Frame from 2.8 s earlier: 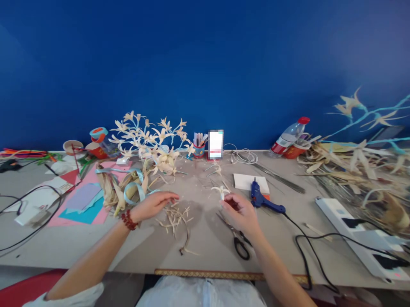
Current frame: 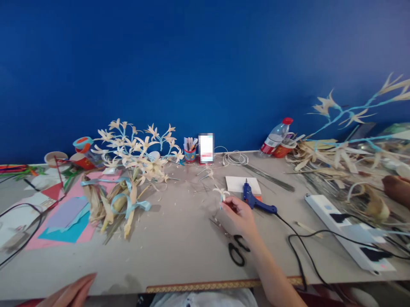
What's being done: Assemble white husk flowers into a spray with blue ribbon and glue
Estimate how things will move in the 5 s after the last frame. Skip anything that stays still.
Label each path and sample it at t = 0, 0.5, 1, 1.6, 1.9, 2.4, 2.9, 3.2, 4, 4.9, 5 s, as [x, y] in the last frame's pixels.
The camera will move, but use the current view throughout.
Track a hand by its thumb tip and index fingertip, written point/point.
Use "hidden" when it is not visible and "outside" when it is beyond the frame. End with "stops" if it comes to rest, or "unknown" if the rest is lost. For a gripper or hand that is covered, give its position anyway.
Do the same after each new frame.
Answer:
white husk flower: [222, 193] [236, 199] [242, 199] [241, 199] [248, 202] [244, 201] [242, 200] [244, 201] [241, 200] [219, 198] [215, 198]
right hand: [222, 204]/[224, 207] [233, 208]/[234, 212] [238, 209]/[238, 213] [238, 211]/[238, 214] [244, 212]/[244, 216] [241, 212]/[241, 216] [239, 212]/[240, 216] [240, 212]/[240, 215] [238, 211]/[239, 214] [218, 208]/[219, 212] [212, 207]/[213, 212]

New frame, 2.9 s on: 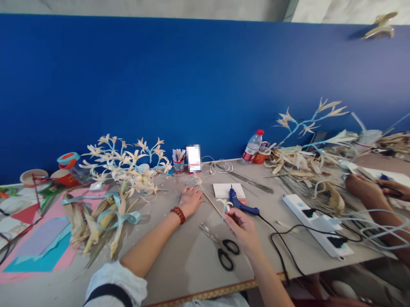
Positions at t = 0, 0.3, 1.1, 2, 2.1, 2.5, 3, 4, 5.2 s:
white husk flower: [225, 203] [227, 204] [225, 203] [205, 203] [201, 203] [184, 192] [179, 189] stops
left hand: [203, 200]/[202, 200] [195, 198]/[195, 199] [191, 205]/[192, 200] [205, 219]/[205, 217] [202, 219]/[201, 220] [177, 201]/[177, 204] [178, 199]/[176, 202] [170, 206]/[170, 213] [178, 207]/[180, 204]
right hand: [224, 215]/[226, 219] [225, 215]/[226, 218] [223, 214]/[224, 217] [205, 213]/[207, 217] [200, 212]/[201, 218] [219, 208]/[217, 209] [239, 200]/[238, 200] [244, 185]/[244, 180] [188, 242]/[190, 238]

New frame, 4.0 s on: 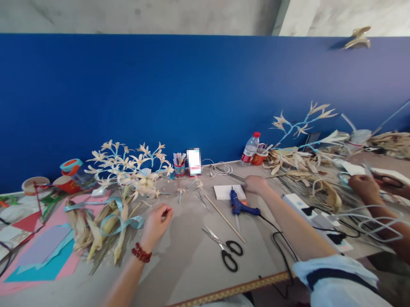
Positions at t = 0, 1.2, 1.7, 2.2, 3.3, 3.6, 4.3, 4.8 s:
white husk flower: [181, 193] [181, 193] [181, 193] [181, 193] [184, 191] [190, 199] [196, 199] [198, 200]
thin wire stem: hidden [188, 230] [182, 232] [183, 231] [172, 219] [184, 229] stops
left hand: [173, 209]/[173, 216] [181, 209]/[183, 206] [177, 208]/[177, 208] [176, 208]/[176, 207] [176, 207]/[178, 210] [187, 212]/[189, 217] [192, 220]/[194, 226] [191, 218]/[193, 227]
right hand: [244, 186]/[244, 181] [193, 243]/[194, 240] [186, 256]/[187, 252] [191, 249]/[192, 250] [181, 196]/[184, 201] [189, 207]/[192, 211] [193, 211]/[197, 215] [192, 213]/[194, 215]

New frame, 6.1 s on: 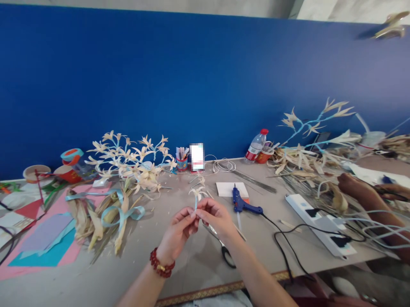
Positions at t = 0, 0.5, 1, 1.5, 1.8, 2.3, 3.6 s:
white husk flower: [197, 194] [197, 194] [194, 196] [194, 197] [192, 199] [185, 215] [182, 195]
thin wire stem: [195, 227] [195, 227] [193, 230] [193, 231] [191, 233] [180, 256] [180, 251]
long light blue ribbon: [122, 212] [122, 212] [122, 212] [122, 212] [122, 212] [122, 212] [192, 251]
left hand: [196, 213]/[195, 218] [196, 214]/[197, 218] [195, 216]/[196, 220] [195, 217]/[196, 220] [193, 218]/[194, 221] [184, 230]/[185, 234] [183, 216]/[182, 220]
right hand: [196, 211]/[198, 210] [197, 211]/[198, 211] [195, 212]/[197, 213] [194, 213]/[196, 214] [192, 215]/[194, 215] [178, 212]/[177, 214] [208, 245]/[203, 224]

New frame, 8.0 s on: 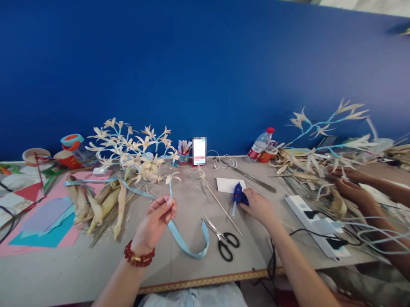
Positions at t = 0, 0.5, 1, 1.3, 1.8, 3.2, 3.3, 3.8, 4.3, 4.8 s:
white husk flower: [170, 178] [182, 184] [193, 189] [191, 188] [191, 190] [194, 187] [194, 187] [196, 188] [199, 191] [201, 192]
thin wire stem: [171, 235] [176, 240] [190, 238] [191, 236] [192, 236] [193, 239] [193, 240] [192, 240] [191, 243] [189, 244]
long light blue ribbon: [180, 241] [184, 245] [187, 234] [182, 211] [184, 209] [172, 205] [173, 205] [170, 205] [168, 205] [165, 207]
left hand: [173, 201]/[173, 203] [181, 206]/[182, 210] [193, 210]/[193, 212] [191, 210]/[190, 210] [192, 211]/[191, 211] [194, 209]/[193, 213] [194, 209]/[193, 213] [195, 210]/[194, 215] [196, 211]/[196, 215] [195, 214]/[196, 217]
right hand: [243, 201]/[243, 195] [209, 228]/[210, 230] [204, 219]/[201, 220] [201, 213]/[200, 214] [198, 216]/[200, 211] [197, 207]/[201, 211] [197, 207]/[201, 211] [196, 208]/[200, 208] stops

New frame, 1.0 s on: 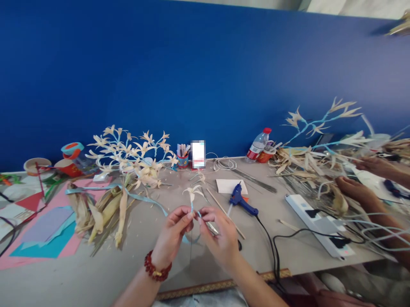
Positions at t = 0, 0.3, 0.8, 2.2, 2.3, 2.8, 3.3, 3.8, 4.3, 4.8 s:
white husk flower: [192, 192] [190, 191] [191, 192] [193, 190] [193, 190] [195, 191] [199, 194] [200, 195] [204, 198] [206, 201]
thin wire stem: [191, 241] [192, 239] [192, 240] [194, 243] [194, 243] [193, 243] [191, 247] [190, 247] [189, 252] [187, 254]
long light blue ribbon: [183, 236] [178, 214] [180, 212] [169, 208] [169, 208] [167, 208] [164, 209] [162, 210] [159, 210] [155, 211]
left hand: [193, 214]/[193, 215] [191, 213]/[190, 213] [192, 214]/[191, 214] [194, 212]/[193, 216] [194, 212]/[193, 216] [195, 213]/[194, 218] [196, 214]/[196, 218] [195, 217]/[196, 220] [198, 219]/[199, 223] [200, 222]/[199, 225]
right hand: [204, 221]/[201, 222] [200, 216]/[200, 217] [198, 219]/[200, 213] [196, 209]/[201, 213] [196, 210]/[201, 214] [196, 210]/[200, 210] [196, 211]/[199, 206] [197, 212]/[199, 208] [201, 217]/[197, 211] [202, 222]/[199, 217]

